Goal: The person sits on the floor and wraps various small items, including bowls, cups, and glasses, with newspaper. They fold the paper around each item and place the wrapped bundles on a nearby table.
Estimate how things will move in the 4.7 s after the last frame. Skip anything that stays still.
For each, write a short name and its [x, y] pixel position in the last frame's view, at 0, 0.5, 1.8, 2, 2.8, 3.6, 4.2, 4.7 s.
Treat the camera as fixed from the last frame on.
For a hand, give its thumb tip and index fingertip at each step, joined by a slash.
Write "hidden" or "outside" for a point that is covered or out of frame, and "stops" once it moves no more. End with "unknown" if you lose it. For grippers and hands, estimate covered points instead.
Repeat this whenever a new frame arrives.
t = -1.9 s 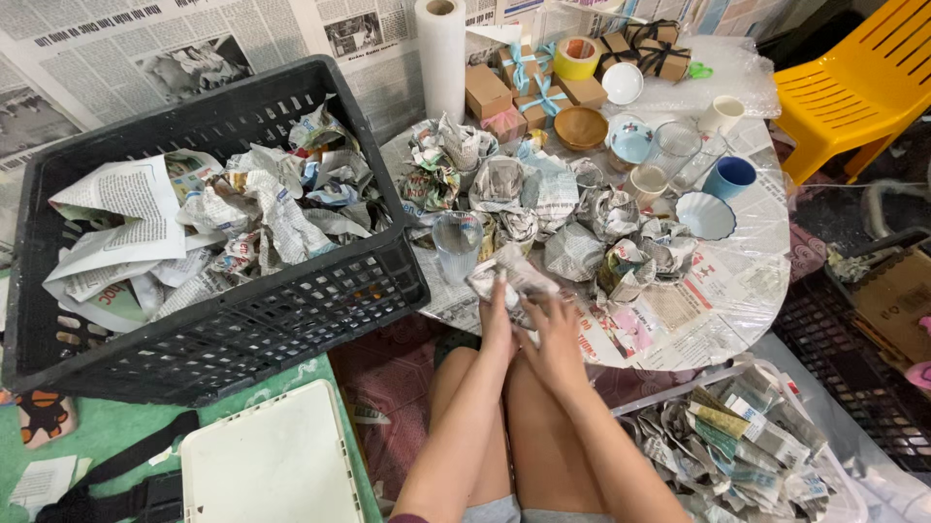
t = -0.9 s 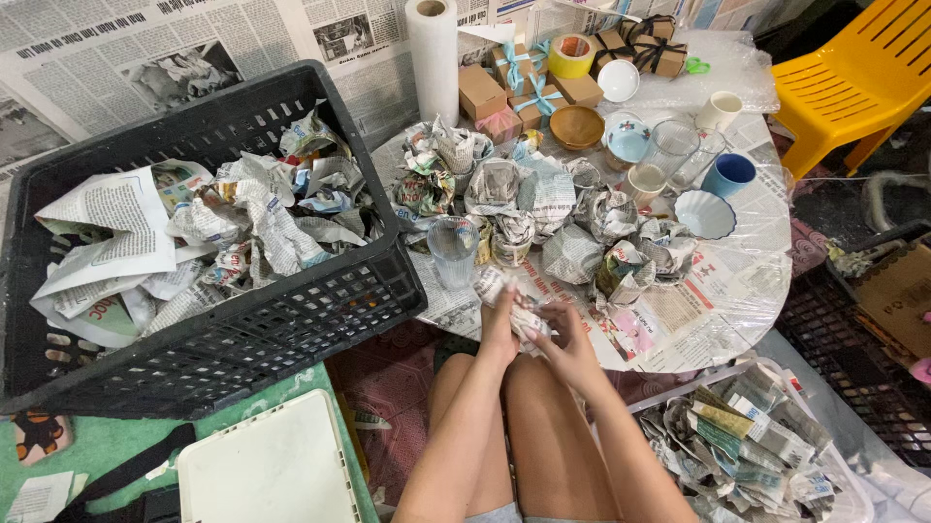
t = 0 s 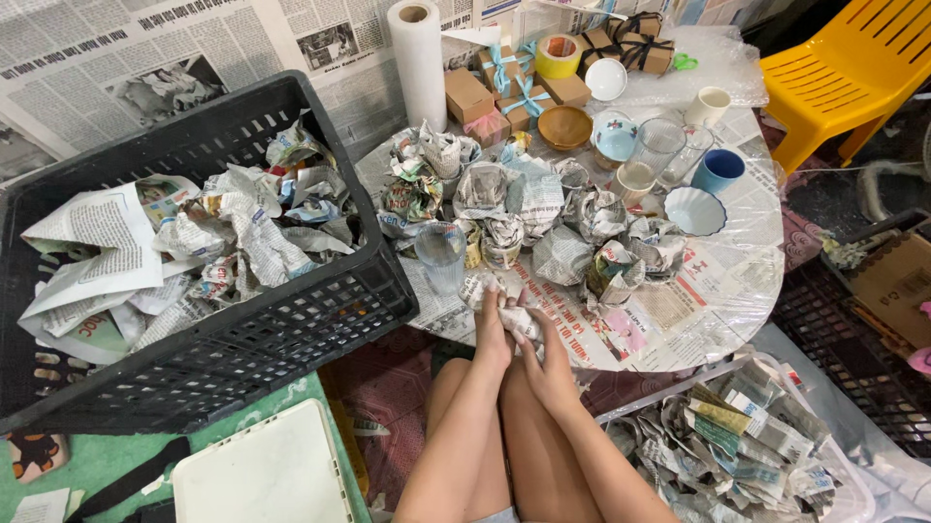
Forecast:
small newspaper-wrapped bundle: [505, 309] [515, 305] [576, 154] [571, 166] [576, 159] stops
light blue floral bowl: [615, 137] [615, 137] [615, 137] [615, 137] [618, 134] [625, 92] [558, 278] [546, 302]
left hand: [491, 285]/[497, 295] [508, 289]/[520, 301] [584, 224]/[577, 200] [586, 223]/[587, 208] [581, 234]/[581, 210] [577, 232]/[574, 216] [543, 279]/[549, 281] [527, 301]/[522, 304]
right hand: [520, 340]/[531, 312] [546, 324]/[546, 304] [578, 129]/[583, 127] [565, 148]/[576, 142] [604, 163]/[604, 150] [611, 117]/[609, 107] [579, 318]/[564, 295] [595, 313]/[643, 290]

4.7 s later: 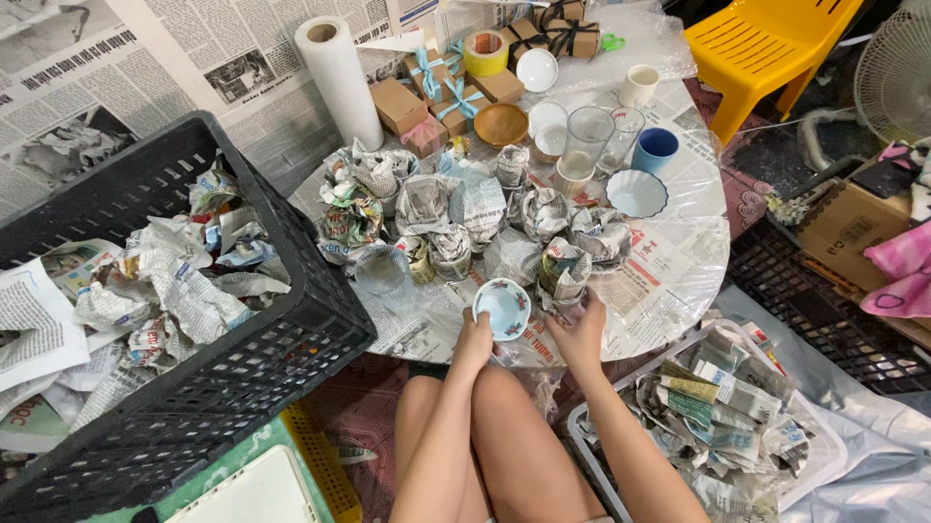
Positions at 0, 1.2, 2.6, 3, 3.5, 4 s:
light blue floral bowl: [502, 309] [548, 320] [561, 290] stops
cup wrapped in green-brown newspaper: [563, 276] [663, 265] [662, 234] stops
left hand: [481, 313]/[478, 315] [525, 316]/[512, 308] [543, 298]/[526, 292] [547, 312]/[520, 301] [660, 424]/[638, 414] [637, 456]/[628, 446]
right hand: [548, 316]/[590, 287] [636, 287]/[684, 274] [599, 263]/[598, 259] [639, 369]/[631, 354] [718, 462]/[718, 454] [702, 439]/[722, 431]

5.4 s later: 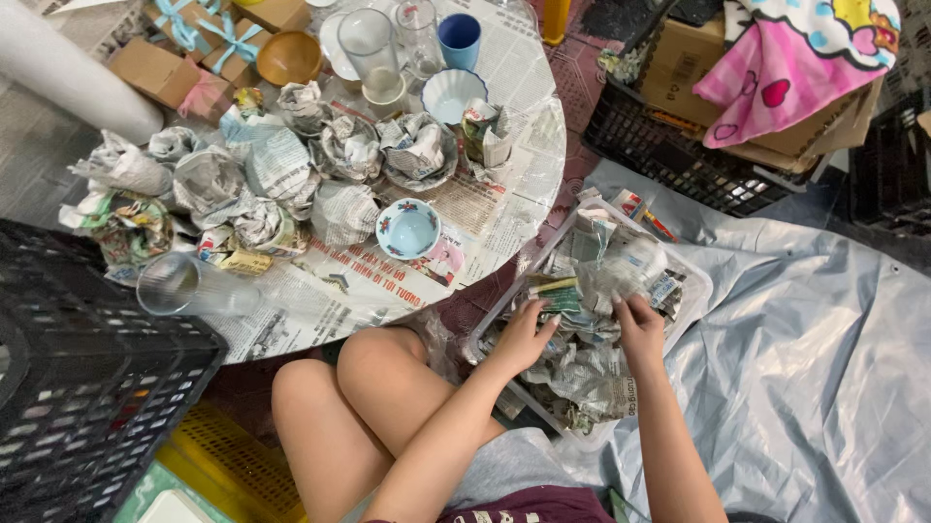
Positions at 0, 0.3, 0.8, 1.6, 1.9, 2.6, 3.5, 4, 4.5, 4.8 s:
light blue floral bowl: [407, 230] [407, 230] [407, 230] [407, 230] [407, 230] [407, 230] [407, 230] [407, 230] [419, 227] [436, 244]
newspaper sheet with blue headline: [604, 285] [538, 277] [458, 306] [436, 304] [427, 320] [381, 354] [360, 385] [347, 382] [340, 388] [344, 399]
left hand: [557, 318]/[545, 299] [540, 318]/[519, 281] [420, 319]/[435, 311] [408, 322]/[409, 313] [353, 328]/[368, 322] [279, 379]/[277, 368] [319, 392]/[255, 375] [387, 383]/[342, 338] [387, 387]/[341, 343] [387, 388]/[337, 344]
right hand: [619, 304]/[619, 319] [557, 313]/[562, 309] [491, 311]/[482, 311] [474, 319]/[469, 316] [502, 303]/[490, 297] [442, 285]/[437, 278] [391, 318]/[391, 299] [392, 328]/[389, 306] [438, 243]/[443, 241] [455, 267]/[449, 259]

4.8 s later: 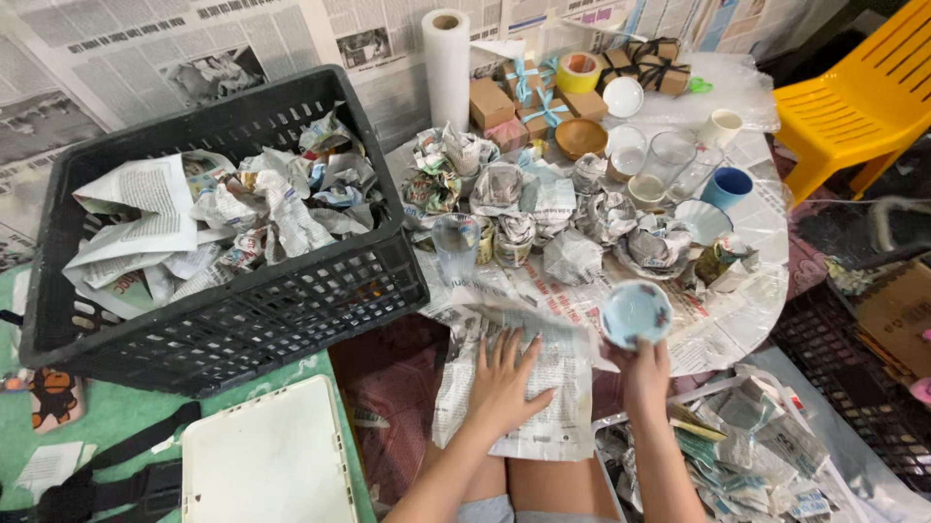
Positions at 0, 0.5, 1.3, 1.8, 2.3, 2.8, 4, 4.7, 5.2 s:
light blue floral bowl: [636, 315] [514, 403] [508, 366] [510, 377] [512, 380] [508, 388] [521, 379] [509, 383] [507, 376]
newspaper sheet with blue headline: [515, 381] [514, 379] [500, 404] [503, 420] [500, 405] [503, 378] [514, 399] [509, 378] [504, 383]
left hand: [552, 394]/[535, 338] [541, 384]/[530, 336] [463, 368]/[462, 362] [464, 383]/[460, 371] [478, 390]/[457, 351] [491, 374]/[444, 337] [511, 393]/[510, 384] [512, 390]/[507, 382] [493, 366]/[498, 348]
right hand: [642, 341]/[637, 333] [540, 405]/[529, 392] [534, 363]/[534, 356] [532, 367]/[529, 364] [530, 374]/[538, 356] [530, 387]/[543, 379] [554, 401]/[559, 415] [526, 421]/[526, 408] [530, 381]/[531, 364]

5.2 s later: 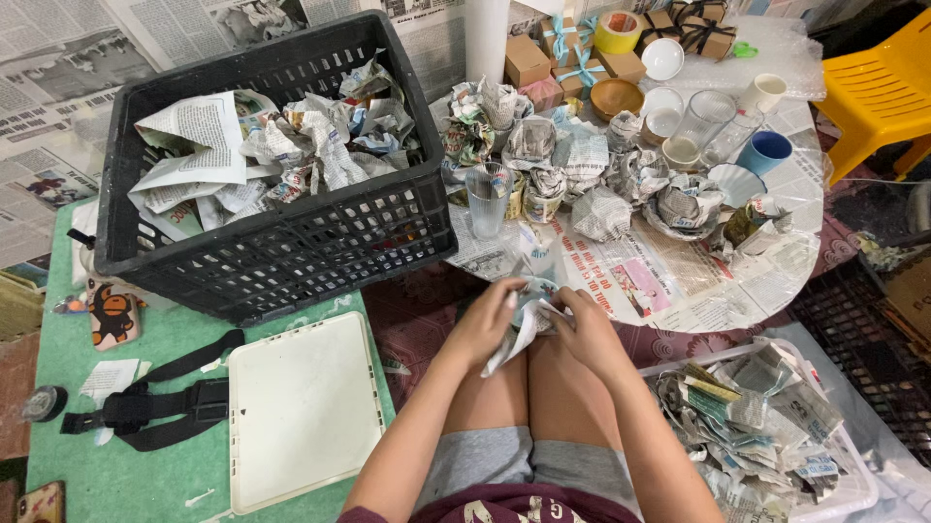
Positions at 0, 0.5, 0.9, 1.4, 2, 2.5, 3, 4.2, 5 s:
newspaper sheet with blue headline: [527, 317] [501, 309] [522, 291] [527, 292] [518, 287] [542, 304] [542, 306] [545, 311] [535, 314]
left hand: [517, 301]/[523, 286] [491, 365]/[480, 325] [525, 337]/[516, 329] [527, 321]/[521, 315] [483, 280]/[461, 264] [526, 309]/[524, 289] [520, 323]/[531, 303] stops
right hand: [552, 315]/[554, 300] [551, 321]/[556, 312] [550, 331]/[549, 314] [545, 345]/[556, 330] [542, 355]/[532, 338] [545, 351]/[539, 337] [557, 340]/[560, 308] [573, 317]/[572, 319] [538, 352]/[558, 308]

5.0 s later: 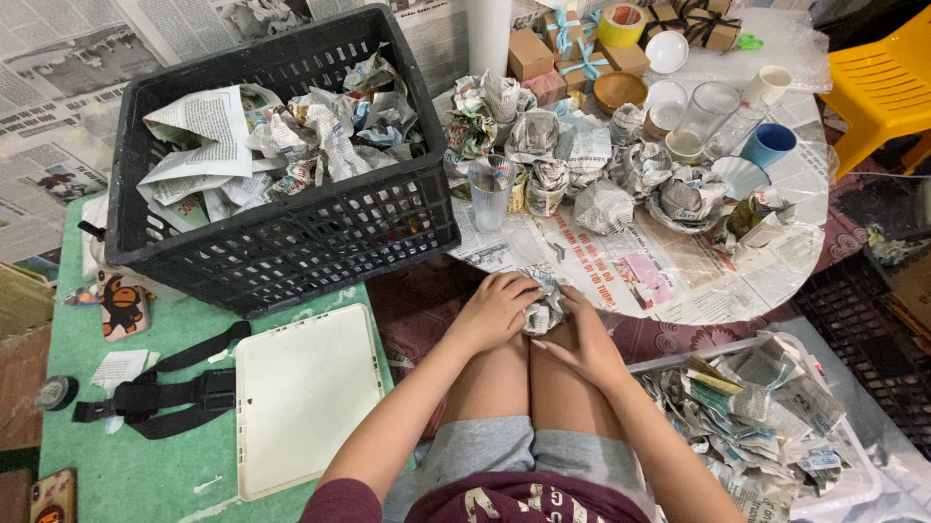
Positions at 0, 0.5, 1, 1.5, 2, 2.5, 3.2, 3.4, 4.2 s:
newspaper sheet with blue headline: [540, 305] [528, 291] [534, 275] [589, 263] [646, 251] [647, 239] [651, 236] [653, 238] [644, 229]
left hand: [524, 315]/[538, 292] [524, 301]/[522, 260] [531, 285]/[517, 284] [562, 205]/[564, 201] [644, 283]/[619, 243] [644, 270]/[629, 222] [650, 263]/[631, 211] [656, 264]/[631, 212] [640, 266]/[613, 233]
right hand: [542, 342]/[563, 299] [534, 325]/[528, 289] [529, 312]/[536, 301] [616, 263]/[599, 263] [676, 246]/[655, 257] [669, 236]/[660, 248] [684, 242]/[689, 238] [665, 269]/[672, 260] [654, 260]/[668, 244]

